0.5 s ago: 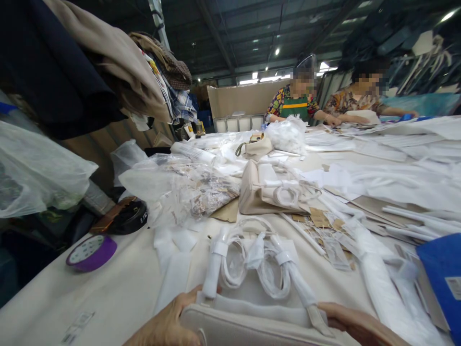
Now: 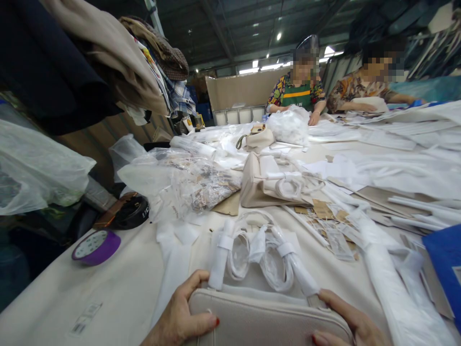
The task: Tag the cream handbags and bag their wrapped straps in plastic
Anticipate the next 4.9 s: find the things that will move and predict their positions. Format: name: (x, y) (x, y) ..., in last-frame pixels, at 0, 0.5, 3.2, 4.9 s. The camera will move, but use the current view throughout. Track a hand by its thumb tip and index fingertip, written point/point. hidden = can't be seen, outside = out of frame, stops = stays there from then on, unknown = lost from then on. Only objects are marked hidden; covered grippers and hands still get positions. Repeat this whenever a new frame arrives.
cream handbag with wrapped coiled straps: (263, 312) (256, 309) (256, 294) (269, 238)
left hand: (216, 319)/(216, 288) (224, 290)/(213, 285) unknown

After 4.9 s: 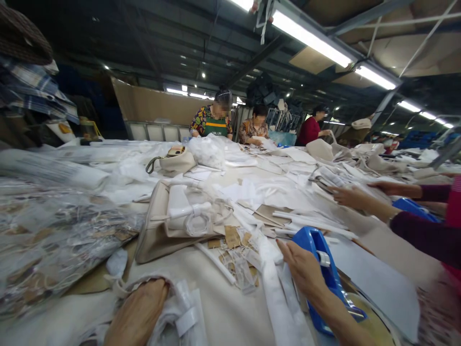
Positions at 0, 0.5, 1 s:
right hand: (279, 246)/(287, 264) (252, 227)/(253, 229) (251, 219)/(254, 220)

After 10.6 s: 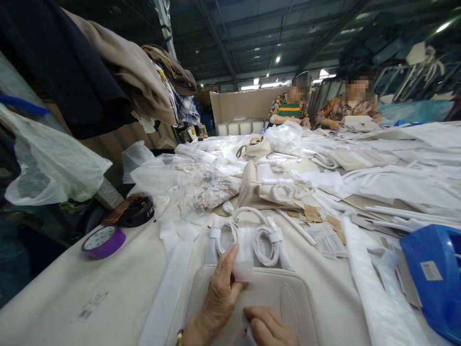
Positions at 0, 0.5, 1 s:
translucent white wrapping strip: (244, 274) (246, 306) (249, 333)
left hand: (234, 277)/(238, 247) (236, 282)/(246, 287) (243, 316)/(254, 324)

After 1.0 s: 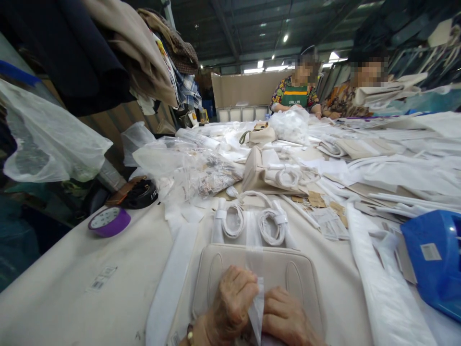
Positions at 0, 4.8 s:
translucent white wrapping strip: (256, 303) outside
left hand: (250, 288)/(261, 295) (254, 320)/(256, 257)

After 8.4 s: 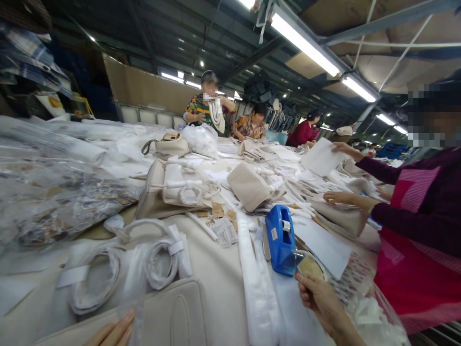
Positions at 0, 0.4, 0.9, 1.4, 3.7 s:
translucent white wrapping strip: hidden outside outside (131, 345) outside
piece of clear tape: (297, 264) (238, 278) (127, 303) (135, 283) (125, 305)

